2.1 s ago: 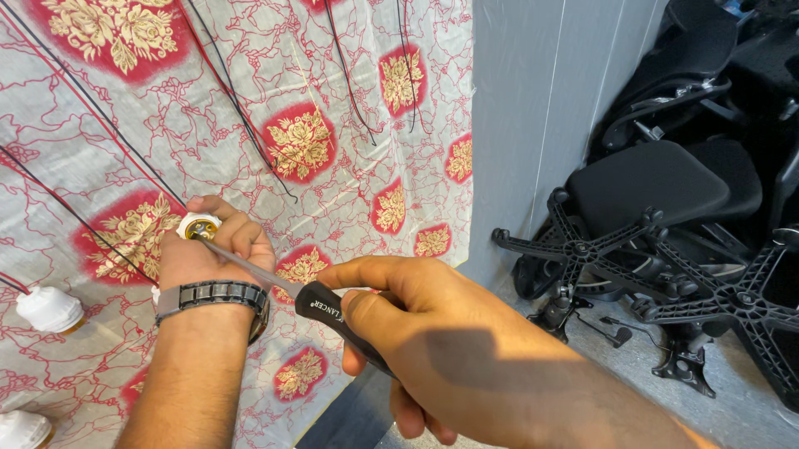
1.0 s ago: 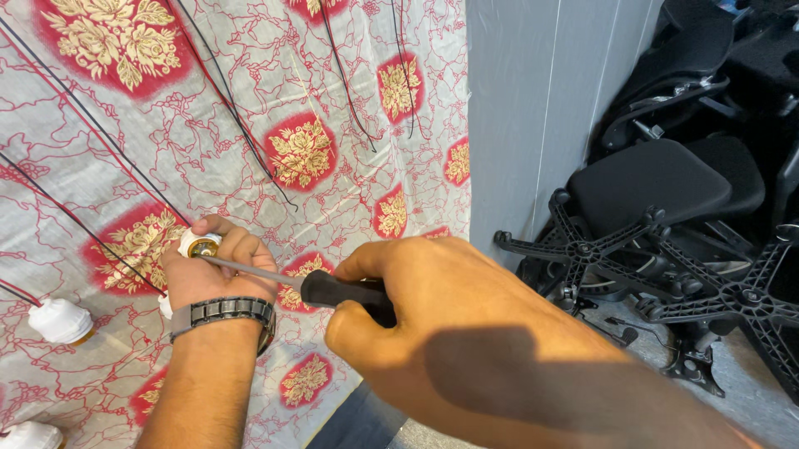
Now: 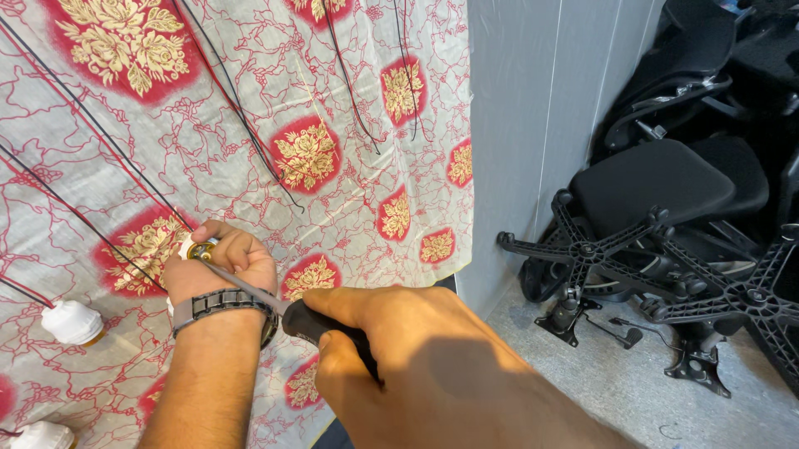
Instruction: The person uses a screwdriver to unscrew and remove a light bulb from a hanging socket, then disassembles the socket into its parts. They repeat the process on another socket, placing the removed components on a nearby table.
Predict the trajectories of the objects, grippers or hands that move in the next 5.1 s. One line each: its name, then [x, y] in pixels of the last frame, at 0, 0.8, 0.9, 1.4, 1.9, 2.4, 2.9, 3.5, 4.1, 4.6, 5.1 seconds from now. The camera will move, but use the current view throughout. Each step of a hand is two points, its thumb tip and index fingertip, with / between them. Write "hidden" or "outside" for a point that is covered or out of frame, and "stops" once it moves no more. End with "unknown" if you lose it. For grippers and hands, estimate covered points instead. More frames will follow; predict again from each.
black-handled screwdriver: [290, 314] [292, 317] [291, 305] [291, 289] [263, 302] [287, 283] [296, 300] [288, 289] [284, 294] stops
left hand: [187, 230]/[198, 239] [183, 231]/[198, 237] [181, 224]/[195, 227] [181, 226]/[201, 222] [182, 224]/[191, 222] [180, 226]/[197, 220] [182, 235]/[196, 230] [182, 235]/[194, 240] [181, 232]/[190, 242] [175, 244]/[194, 245] [181, 237]/[192, 244]
right hand: [333, 348]/[332, 299] [316, 328]/[314, 289] [338, 315]/[341, 296] [302, 318]/[303, 292] [294, 368]/[280, 330] [356, 337]/[282, 283] [333, 345]/[322, 295] [332, 345]/[363, 311] [334, 343]/[320, 308] [338, 336]/[322, 290] [334, 330]/[324, 296]

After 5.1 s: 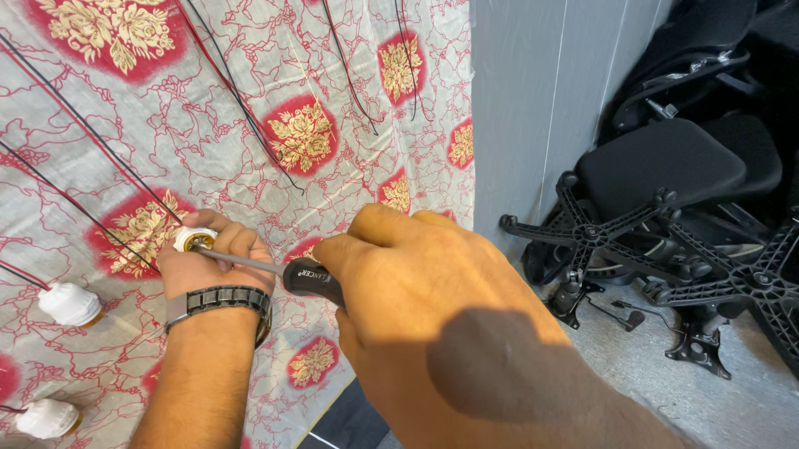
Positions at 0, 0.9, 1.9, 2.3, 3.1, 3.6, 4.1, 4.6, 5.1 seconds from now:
left hand: [181, 219]/[192, 226] [185, 217]/[185, 225] [185, 217]/[185, 229] [179, 221]/[187, 228] [165, 234]/[187, 232] [180, 222]/[189, 230] [164, 231]/[197, 232] [183, 214]/[189, 228] [197, 215]/[190, 230]
right hand: [334, 308]/[324, 275] [322, 318]/[354, 296] [366, 308]/[323, 254] [313, 336]/[329, 297] [382, 312]/[340, 278] [366, 316]/[346, 272] [344, 291]/[351, 269] [338, 316]/[345, 255] [338, 303]/[328, 267]

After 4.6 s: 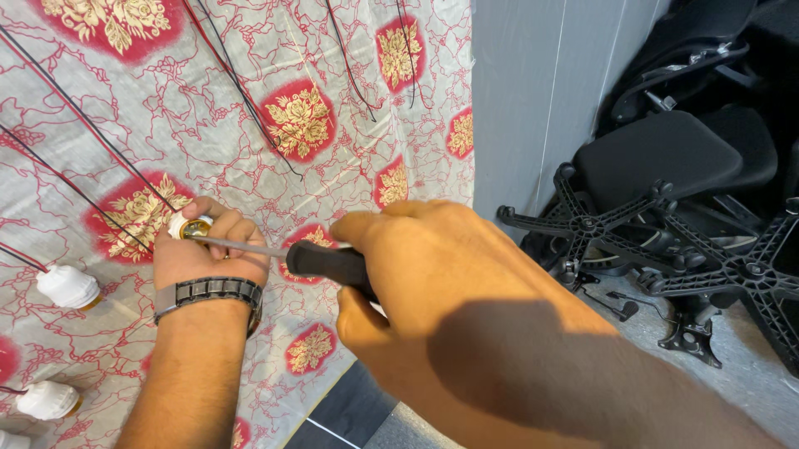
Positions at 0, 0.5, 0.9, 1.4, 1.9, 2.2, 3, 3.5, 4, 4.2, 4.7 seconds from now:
black-handled screwdriver: [293, 257] [297, 254] [294, 255] [284, 259] [283, 268] [279, 272] [281, 269] [278, 261] [285, 258] [288, 252] [280, 251]
left hand: [182, 201]/[188, 214] [196, 202]/[190, 216] [180, 212]/[192, 217] [190, 202]/[186, 219] [193, 204]/[185, 215] [192, 210]/[188, 214] [182, 209]/[180, 214] [183, 212]/[177, 223] [183, 204]/[182, 218] [159, 225]/[191, 217] [178, 212]/[185, 219]
right hand: [342, 300]/[348, 239] [342, 287]/[331, 251] [350, 303]/[339, 258] [322, 296]/[328, 274] [331, 311]/[372, 312] [300, 308]/[336, 274] [354, 306]/[301, 264] [302, 281]/[324, 231] [315, 282]/[339, 234] [326, 293]/[332, 252] [335, 303]/[319, 252]

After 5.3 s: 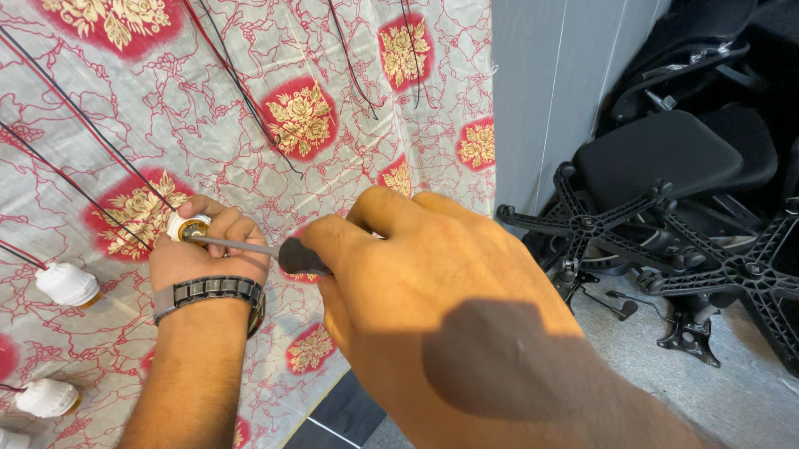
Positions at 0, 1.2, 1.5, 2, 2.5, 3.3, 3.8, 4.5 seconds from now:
black-handled screwdriver: [285, 254] [305, 271] [338, 273] [346, 279] [338, 285] [345, 287] [355, 303] [357, 319]
white bulb socket: [186, 226] [189, 223] [197, 231] [206, 228] [207, 224] [195, 218] [195, 210] [192, 221]
brass socket ring: [194, 231] [201, 235] [214, 249] [225, 246] [223, 248] [226, 272] [221, 256] [234, 272]
small metal screw: hidden hidden [238, 267] [233, 280] [237, 285] [230, 291] [224, 272] [237, 292]
left hand: [185, 201]/[184, 214] [147, 228]/[194, 216] [162, 227]/[199, 218] [183, 222]/[204, 212] [164, 227]/[209, 213] [190, 232]/[205, 224] [188, 219]/[206, 208] [202, 251]/[229, 228]
right hand: [332, 301]/[321, 259] [336, 306]/[340, 268] [397, 310]/[387, 290] [382, 307]/[375, 305] [371, 310]/[365, 312] [378, 309]/[372, 313] [387, 326]/[382, 331] [393, 341]/[387, 356]

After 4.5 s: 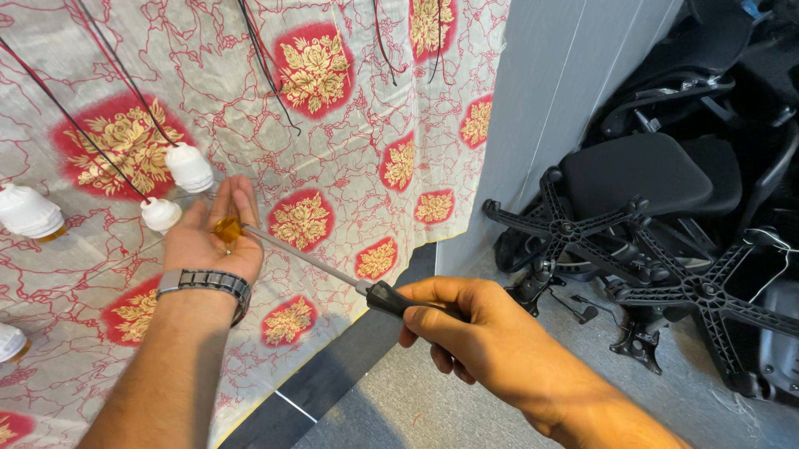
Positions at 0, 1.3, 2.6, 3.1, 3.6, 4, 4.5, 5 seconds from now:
black-handled screwdriver: [372, 292] outside outside hidden hidden hidden hidden outside
brass socket ring: [227, 229] [460, 415] outside outside hidden hidden hidden outside
small metal screw: [227, 251] hidden hidden hidden hidden hidden outside outside
left hand: [196, 202]/[228, 181] [451, 387]/[459, 388] outside outside unknown
right hand: [409, 319]/[397, 334] outside unknown

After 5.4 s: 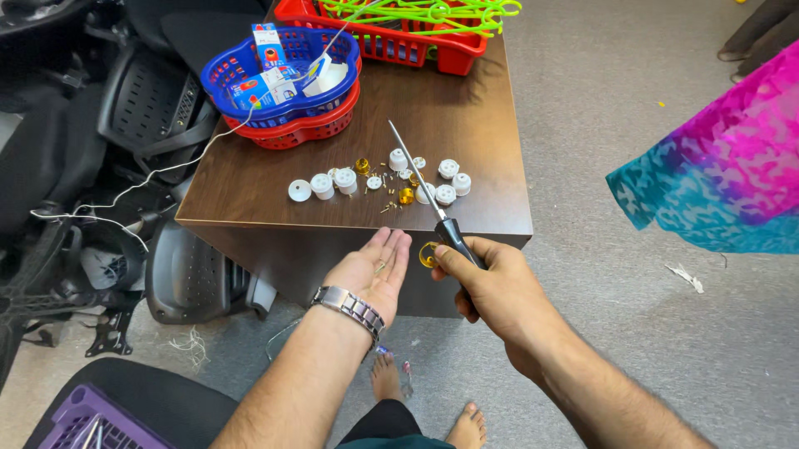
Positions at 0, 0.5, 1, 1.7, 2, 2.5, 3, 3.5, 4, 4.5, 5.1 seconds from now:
black-handled screwdriver: [444, 222] [403, 158] [409, 135] [409, 138] [413, 141] [411, 147] [399, 148] [412, 144] [425, 162] [414, 183] [445, 206]
brass socket ring: [429, 254] [400, 192] [410, 168] [410, 168] [413, 169] [411, 176] [399, 179] [417, 176] stops
small metal screw: [377, 263] [376, 221] [375, 193] hidden hidden hidden hidden hidden hidden hidden hidden
left hand: [379, 238]/[389, 227] [356, 193]/[362, 189] [365, 176]/[376, 176] [374, 180]/[371, 178] [372, 177]/[368, 173] [369, 172]/[369, 169] [372, 180]/[375, 175] [366, 173]/[371, 172] [379, 162]/[388, 163] [365, 144]/[375, 151] [380, 183]/[385, 184]
right hand: [437, 250]/[437, 274] [399, 175]/[399, 194] [407, 148]/[404, 163] [407, 151]/[404, 164] [412, 152]/[409, 166] [409, 158]/[408, 173] [400, 162]/[402, 173] [410, 158]/[409, 169] [419, 176]/[419, 188] [414, 202]/[424, 213] [442, 218]/[450, 235]

